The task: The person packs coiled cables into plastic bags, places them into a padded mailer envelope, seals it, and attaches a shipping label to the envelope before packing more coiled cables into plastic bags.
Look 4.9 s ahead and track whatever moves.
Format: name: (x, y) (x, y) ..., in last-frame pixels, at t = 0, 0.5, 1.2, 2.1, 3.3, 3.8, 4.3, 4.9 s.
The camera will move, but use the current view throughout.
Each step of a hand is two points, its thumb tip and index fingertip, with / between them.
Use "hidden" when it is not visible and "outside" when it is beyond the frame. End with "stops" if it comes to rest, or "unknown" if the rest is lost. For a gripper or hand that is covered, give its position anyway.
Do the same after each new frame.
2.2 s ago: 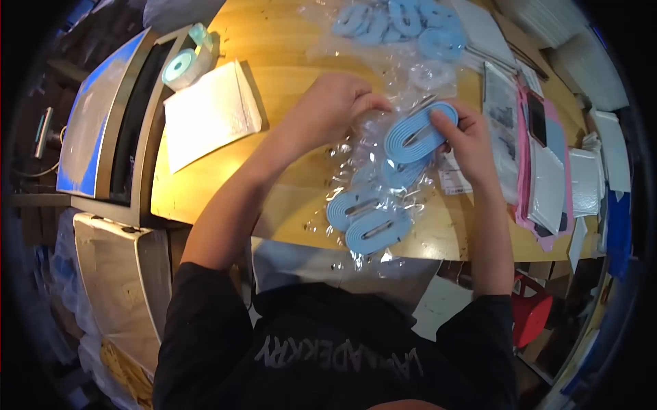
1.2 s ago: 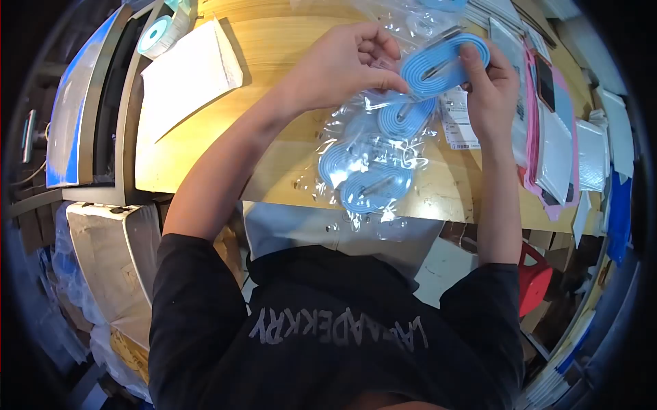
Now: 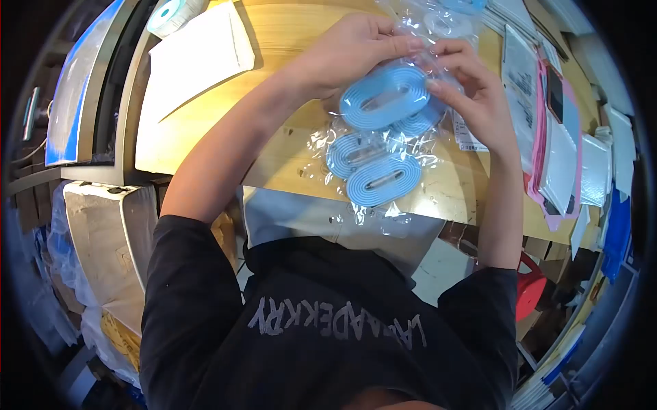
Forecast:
light blue coiled cable: (384, 97) (380, 90) (382, 108) (385, 108) (385, 119) (353, 49) (353, 88) (392, 59)
left hand: (421, 43)/(423, 53) (398, 14)/(397, 27) (411, 43)/(400, 36) (418, 43)/(409, 51) (406, 22)/(410, 35) outside (390, 58)/(396, 48) outside
right hand: (432, 83)/(433, 54) (449, 63)/(447, 73) (432, 64)/(438, 71) (453, 67)/(446, 75) (459, 59)/(448, 54) (440, 72)/(447, 54) (423, 92)/(423, 55) (431, 70)/(446, 23)

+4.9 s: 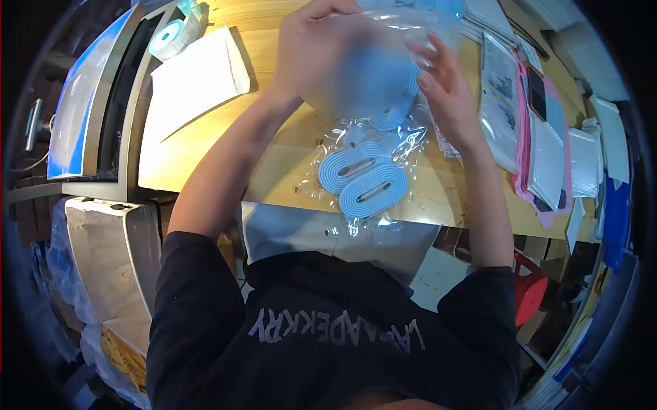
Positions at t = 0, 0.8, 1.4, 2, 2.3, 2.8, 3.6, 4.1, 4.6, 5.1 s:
light blue coiled cable: (372, 78) (495, 66) (435, 91) (500, 68) (422, 97) (434, 100) (408, 117) (412, 118) (445, 105) (417, 117)
bagged light blue coiled cable: (374, 191) (370, 175) (375, 87) (491, 68) (454, 83) (451, 77) (425, 89) (430, 85) (475, 76) (436, 95)
bagged light blue coiled cable: (396, 107) (396, 107) (396, 104) (395, 102) (372, 79) (375, 88) hidden hidden hidden hidden
bagged light blue coiled cable: (351, 167) (351, 167) (351, 167) (351, 167) (351, 167) (369, 113) (390, 84) (394, 65) (376, 90) (375, 27)
left hand: (368, 18)/(368, 13) (371, 153)/(384, 119) (392, 49)/(382, 30) (371, 121)/(376, 93) (379, 60)/(369, 33) (380, 105)/(374, 69) (387, 65)/(373, 7) (392, 40)/(364, 1) (377, 112)/(370, 66) (372, 31)/outside
right hand: (408, 85)/(420, 39) (519, 63)/(491, 42) (425, 87)/(414, 65) (525, 70)/(495, 43) (471, 71)/(447, 53) (442, 75)/(442, 74) (421, 80)/(416, 60) (428, 77)/(427, 45) (477, 64)/(459, 52) (439, 88)/(424, 52)

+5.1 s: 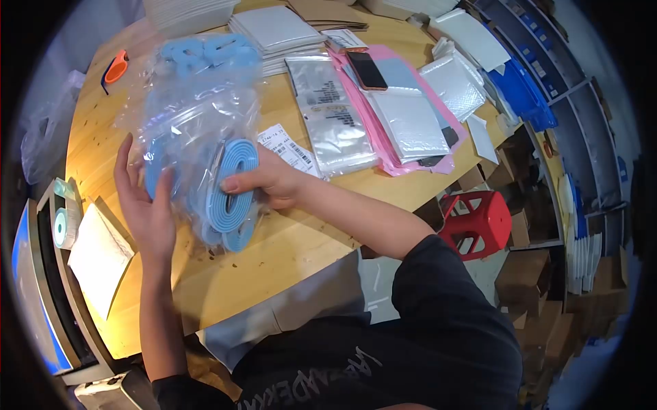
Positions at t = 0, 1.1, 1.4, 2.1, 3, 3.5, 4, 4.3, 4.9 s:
light blue coiled cable: (228, 217) (203, 179) (200, 181) (188, 214) (195, 211) (211, 206) (201, 207) (195, 216) (194, 219)
bagged light blue coiled cable: (232, 186) (211, 190) (219, 187) (211, 196) (215, 190) (220, 168) (218, 199) (211, 215) (204, 203)
bagged light blue coiled cable: (164, 164) (191, 186) (197, 191) hidden hidden hidden hidden (203, 212) (203, 212)
left hand: (164, 169)/(138, 145) (176, 212)/(133, 157) (167, 169)/(160, 145) (154, 165)/(161, 168) (154, 170)/(164, 168) (190, 178)/(198, 159) (169, 169)/(185, 156) (142, 187)/(154, 153) (153, 163)/(131, 131)
right hand: (223, 185)/(207, 154) (217, 218)/(201, 140) (206, 194)/(212, 141) (214, 177)/(213, 152) (215, 166)/(213, 131) (230, 142)/(225, 117) (212, 177)/(208, 148) (204, 183)/(207, 158) (208, 201)/(201, 174)

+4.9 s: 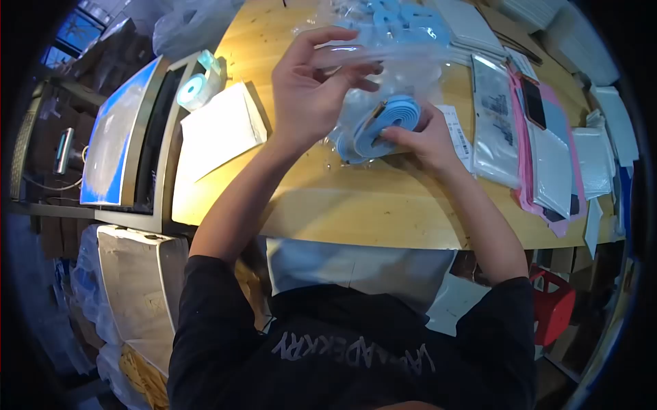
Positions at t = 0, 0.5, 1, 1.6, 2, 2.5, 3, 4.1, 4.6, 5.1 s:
light blue coiled cable: (370, 135) (432, 110) (508, 86) (509, 88) (490, 86) (475, 74) (444, 99) (429, 152) (416, 152) hidden
bagged light blue coiled cable: (387, 127) (433, 102) (519, 88) (516, 91) (497, 82) (484, 70) (448, 96) (433, 150) (418, 152) hidden
white padded bubble mailer: (467, 26) (467, 26) (467, 26) (517, 8) (345, 148) (330, 155) (370, 195) (361, 214) (363, 202) (360, 215)
left hand: (368, 65)/(356, 30) (397, 68)/(398, 67) (464, 25)/(462, 23) outside (373, 175)/(385, 166) (369, 127)/(386, 120) (373, 142)/(363, 124) (401, 129)/(395, 137) (397, 121)/(394, 131) (412, 131)/(404, 143)
right hand: (386, 129)/(386, 106) (417, 121)/(419, 93) (538, 83)/(524, 70) (534, 90)/(526, 83) (505, 79)/(503, 72) (481, 80)/(501, 65) (454, 100)/(466, 58) (431, 157)/(416, 127) (413, 154)/(401, 128) (399, 202)/(383, 176)

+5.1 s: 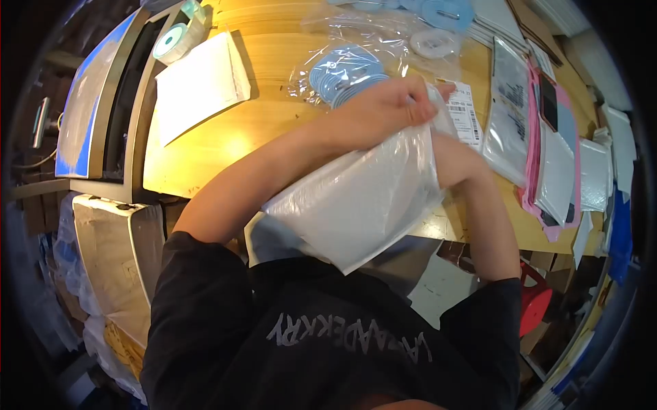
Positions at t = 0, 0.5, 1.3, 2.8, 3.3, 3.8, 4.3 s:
bagged light blue coiled cable: (344, 70) (344, 70) (397, 82) (380, 111) (335, 114) (277, 145) (343, 132)
bagged light blue coiled cable: (357, 92) (357, 92) (391, 109) (380, 132) (332, 129) (282, 149) (350, 139)
white padded bubble mailer: (354, 195) (393, 225) hidden hidden hidden hidden hidden
left hand: (435, 110)/(420, 120) (374, 68)/(362, 53) (392, 50)/outside (279, 224)/(283, 231) (324, 205)/(323, 201) (359, 194)/(366, 181) (370, 229)/(367, 212)
right hand: (401, 185)/(384, 152) (442, 90)/(432, 83) (396, 80)/(427, 49) (380, 131)/(382, 103) (340, 126)/(359, 82) (294, 144)/(307, 91) (382, 110)/(365, 93)

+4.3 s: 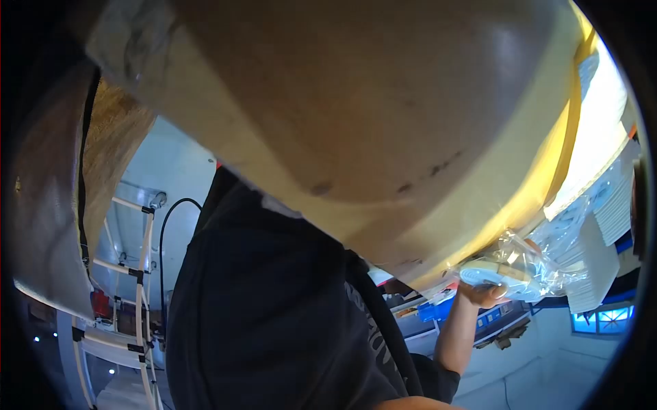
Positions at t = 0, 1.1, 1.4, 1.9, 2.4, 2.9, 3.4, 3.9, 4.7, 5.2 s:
bagged light blue coiled cable: (501, 278) (499, 318) (387, 294) (387, 312) (388, 329) (388, 344) (473, 381) (529, 296) (510, 311) (502, 303)
bagged light blue coiled cable: (495, 274) (500, 321) (385, 291) (384, 308) (384, 322) (383, 336) (469, 375) (528, 296) (507, 309) (499, 299)
white padded bubble mailer: hidden hidden hidden hidden hidden (395, 298) (481, 336) (513, 286) (478, 270) (459, 273)
left hand: (367, 198)/(378, 184) (339, 266)/(371, 264) (411, 300)/(442, 295) (433, 290)/(443, 282) (433, 290)/(443, 282) (410, 330)/(423, 327) (481, 346)/(527, 346) (540, 285)/(557, 269) (514, 271)/(531, 268) (496, 292)/(507, 279)
right hand: (513, 296)/(522, 261) (470, 340)/(496, 315) (383, 306)/(402, 293) (368, 137)/(371, 135) (365, 170)/(373, 168) (379, 345)/(398, 341) (460, 365)/(485, 362) (529, 290)/(548, 270) (510, 295)/(535, 281) (493, 291)/(514, 276)

